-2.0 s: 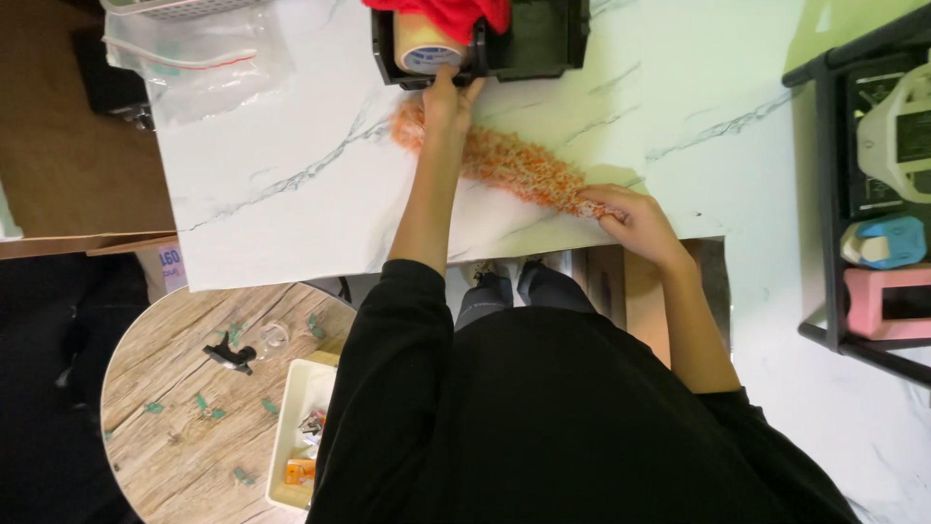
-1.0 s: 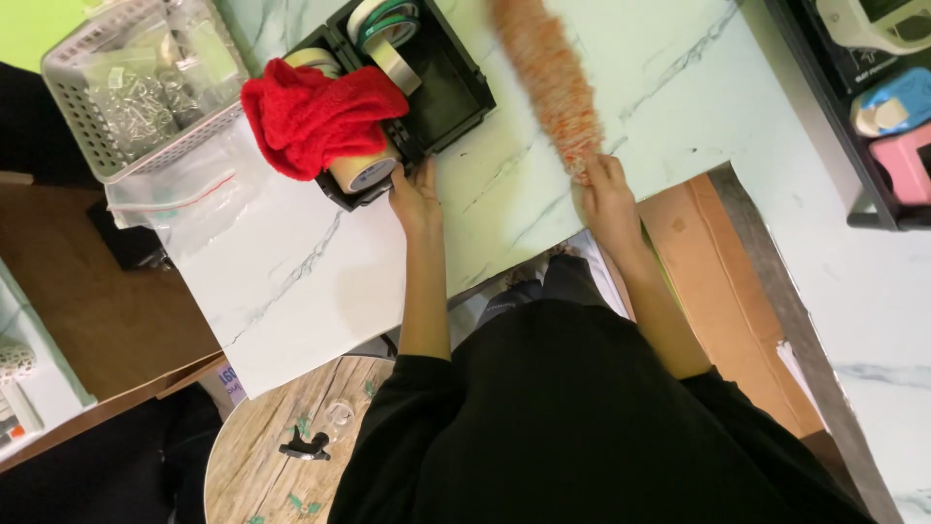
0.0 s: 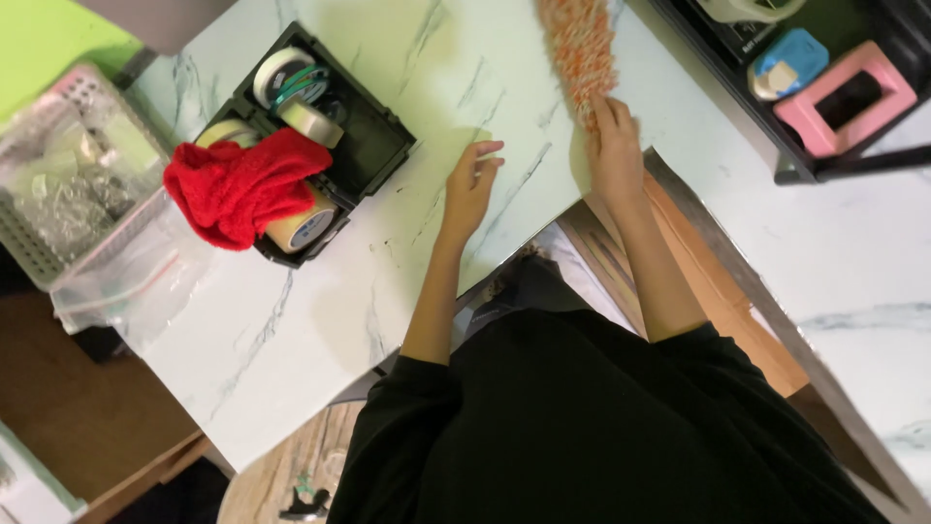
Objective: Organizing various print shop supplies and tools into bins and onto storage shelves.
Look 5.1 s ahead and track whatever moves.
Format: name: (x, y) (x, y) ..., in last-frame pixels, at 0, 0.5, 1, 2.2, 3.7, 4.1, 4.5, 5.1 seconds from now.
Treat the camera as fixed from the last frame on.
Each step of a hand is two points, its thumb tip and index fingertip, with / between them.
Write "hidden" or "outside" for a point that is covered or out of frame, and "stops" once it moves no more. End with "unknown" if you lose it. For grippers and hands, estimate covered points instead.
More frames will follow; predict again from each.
red cloth: (240, 183) (260, 200) (271, 209) (489, 90) stops
stack of clear, green and white tape rolls: (297, 93) (297, 93) (324, 111) (331, 111) (334, 121) (331, 122) stops
left hand: (494, 163)/(498, 147) (319, 202)/(310, 187) (273, 244)/(225, 225) (363, 143)/(357, 138) (335, 159)/(278, 124) (324, 159)/(282, 124) stops
right hand: (597, 141)/(594, 95) (351, 168)/(311, 123) (327, 157)/(280, 133) (348, 122)/(304, 100) (334, 151)/(281, 114) (331, 148)/(293, 111) (325, 137)/(313, 129) (326, 138)/(305, 129)

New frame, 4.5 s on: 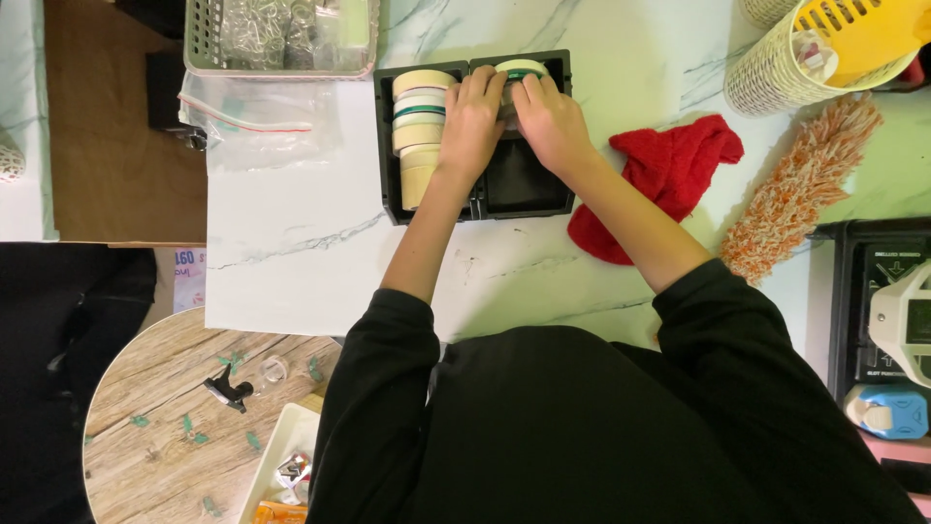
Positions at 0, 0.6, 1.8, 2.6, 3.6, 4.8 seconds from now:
orange and white fluffy duster: (786, 204) (786, 204) (786, 204) (786, 204) (786, 204) (803, 266)
black two-compartment tape bin: (474, 138) (474, 138) (474, 138) (443, 170) (287, 237) (384, 271)
red cloth: (662, 180) (662, 180) (662, 180) (662, 180) (662, 180) (682, 265)
stack of clear, green and white tape rolls: (516, 90) (515, 92) (515, 95) (371, 177) stops
left hand: (499, 125)/(505, 74) (500, 122)/(502, 72) (503, 126)/(496, 76) (360, 223)/(352, 218) (289, 267)/(281, 248) (696, 268)/(714, 233)
right hand: (522, 108)/(522, 96) (523, 110)/(518, 91) (523, 116)/(528, 89) (534, 178)/(530, 147) (397, 255)/(408, 209) (728, 324)/(791, 301)

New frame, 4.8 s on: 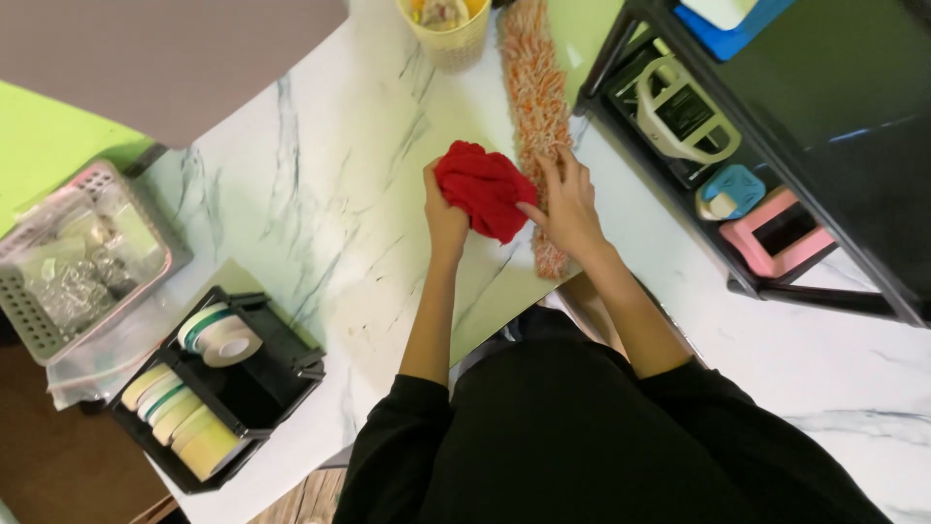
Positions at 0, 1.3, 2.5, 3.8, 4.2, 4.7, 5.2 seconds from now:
orange and white fluffy duster: (538, 124) (589, 168) (536, 219) stops
red cloth: (484, 189) (563, 113) (497, 141) stops
black three-tier shelf rack: (778, 146) (778, 146) (841, 40) (725, 52) (635, 74) (477, 127) (319, 162)
left hand: (466, 190)/(451, 158) (634, 90)/(631, 98) (689, 102)/(680, 79) (589, 165)/(575, 136) (522, 191)/(509, 174) (424, 244)/(410, 225) (317, 276)/(302, 260)
right hand: (516, 210)/(529, 160) (708, 201)/(704, 184) (793, 174)/(788, 167) (723, 218)/(710, 204) (665, 229)/(654, 217) (570, 243)/(559, 227) (463, 245)/(453, 229)

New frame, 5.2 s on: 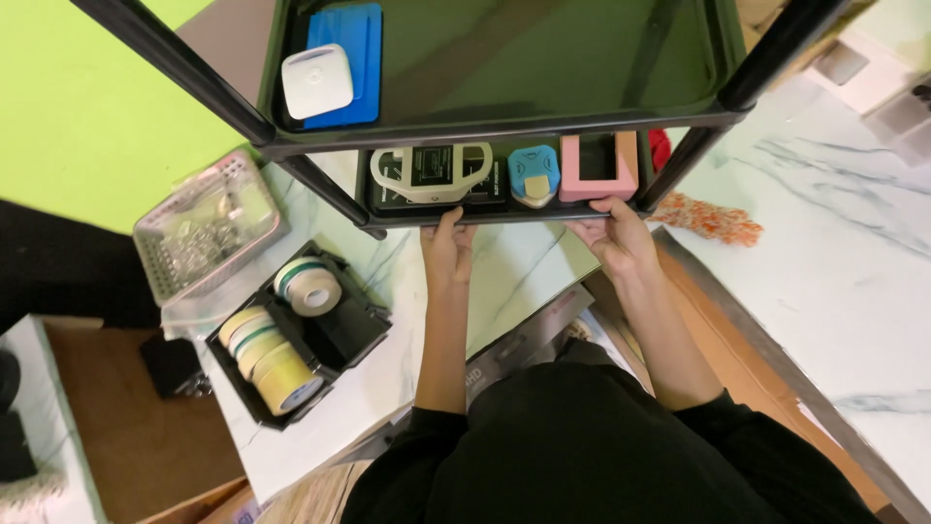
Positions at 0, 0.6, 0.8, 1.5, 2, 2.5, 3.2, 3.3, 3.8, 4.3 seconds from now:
black two-compartment tape bin: (300, 335) (300, 335) (300, 335) (300, 335) (300, 335) (300, 335) (304, 276) (305, 290) (296, 295) (308, 289)
black three-tier shelf rack: (502, 95) (391, 86) (381, 73) (372, 43) (362, 58) (363, 56) (370, 108) stops
left hand: (458, 210)/(446, 196) (393, 207)/(379, 198) (390, 194)/(376, 187) (388, 156)/(374, 153) (390, 163)/(378, 163) (386, 152)/(376, 150) (321, 297)/(315, 288) (313, 348)/(293, 348) (323, 354)/(299, 361) (449, 292)/(451, 285)
right hand: (597, 205)/(587, 192) (509, 169)/(499, 161) (499, 153)/(487, 146) (485, 110)/(475, 108) (474, 108)/(466, 106) (468, 102)/(461, 99) (382, 250)/(380, 242) (374, 269)/(375, 251) (364, 264)/(368, 252) (471, 249)/(466, 230)

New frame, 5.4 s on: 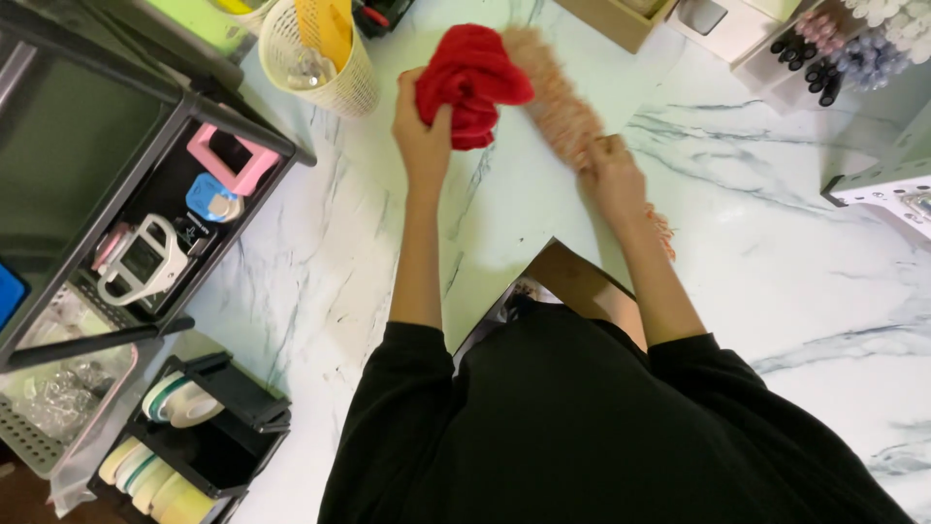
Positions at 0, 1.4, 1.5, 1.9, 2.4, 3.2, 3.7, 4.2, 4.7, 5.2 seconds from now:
orange and white fluffy duster: (586, 143) (802, 102) stops
red cloth: (468, 84) (741, 104) (733, 111) (712, 134) stops
white woven cup with yellow scraper: (317, 55) (317, 55) (317, 55) (317, 55) (317, 55) (421, 100) (432, 103) (432, 50) outside outside
white woven cup with scissors and ruler: (247, 12) (247, 12) (247, 12) (247, 12) (247, 12) (247, 12) (247, 12) (247, 12) (247, 12) (292, 8)
left hand: (449, 109)/(434, 70) (686, 80)/(699, 78) (651, 48)/(666, 45) (521, 20)/(530, 14) (346, 92)/(294, 69) (421, 146)/(410, 139) (438, 155)/(425, 147) (444, 103)/(436, 95) (363, 72)/(337, 60) (300, 20)/(266, 7)
right hand: (587, 171)/(583, 144) (744, 61)/(736, 43) (739, 64)/(729, 46) (574, 96)/(558, 59) (409, 81)/(382, 18) (435, 98)/(412, 59) (446, 79)/(450, 62) (463, 119)/outside (479, 49)/outside (455, 135)/(458, 97)

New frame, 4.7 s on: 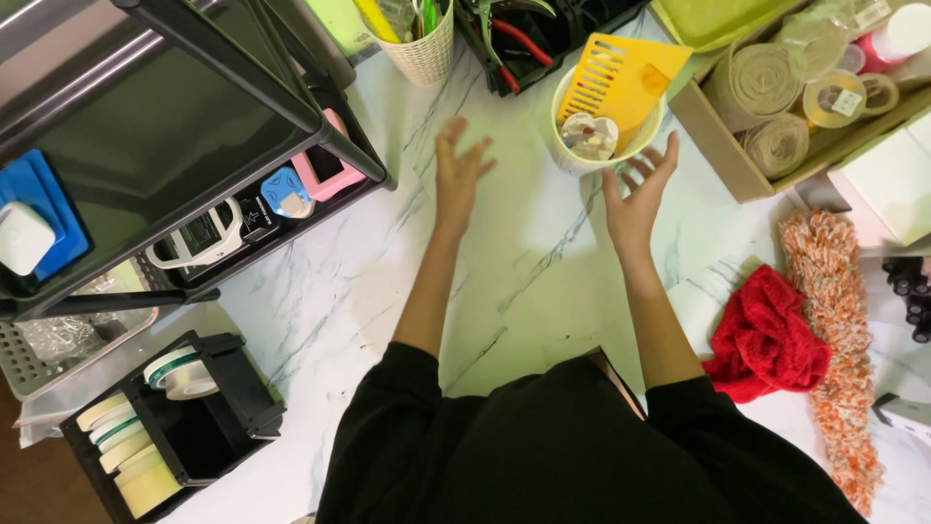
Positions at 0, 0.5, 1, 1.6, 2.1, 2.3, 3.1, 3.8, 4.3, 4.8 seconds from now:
white woven cup with scissors and ruler: (413, 36) (432, 33) (469, 133) (373, 281) (247, 290) (241, 286) (245, 286) outside outside outside
left hand: (483, 145)/(462, 119) (446, 69)/(422, 46) (460, 184)/(444, 181) (383, 326)/(365, 324) (275, 325)/(249, 328) (271, 331)/(239, 329) (272, 321)/(217, 301) (3, 418)/outside outside outside
right hand: (599, 174)/(673, 137) (536, 231)/(555, 199) (516, 229)/(530, 182) (401, 320)/(398, 258) (295, 313)/(285, 257) (298, 309)/(292, 246) (292, 312)/(267, 245) (86, 393)/outside outside outside

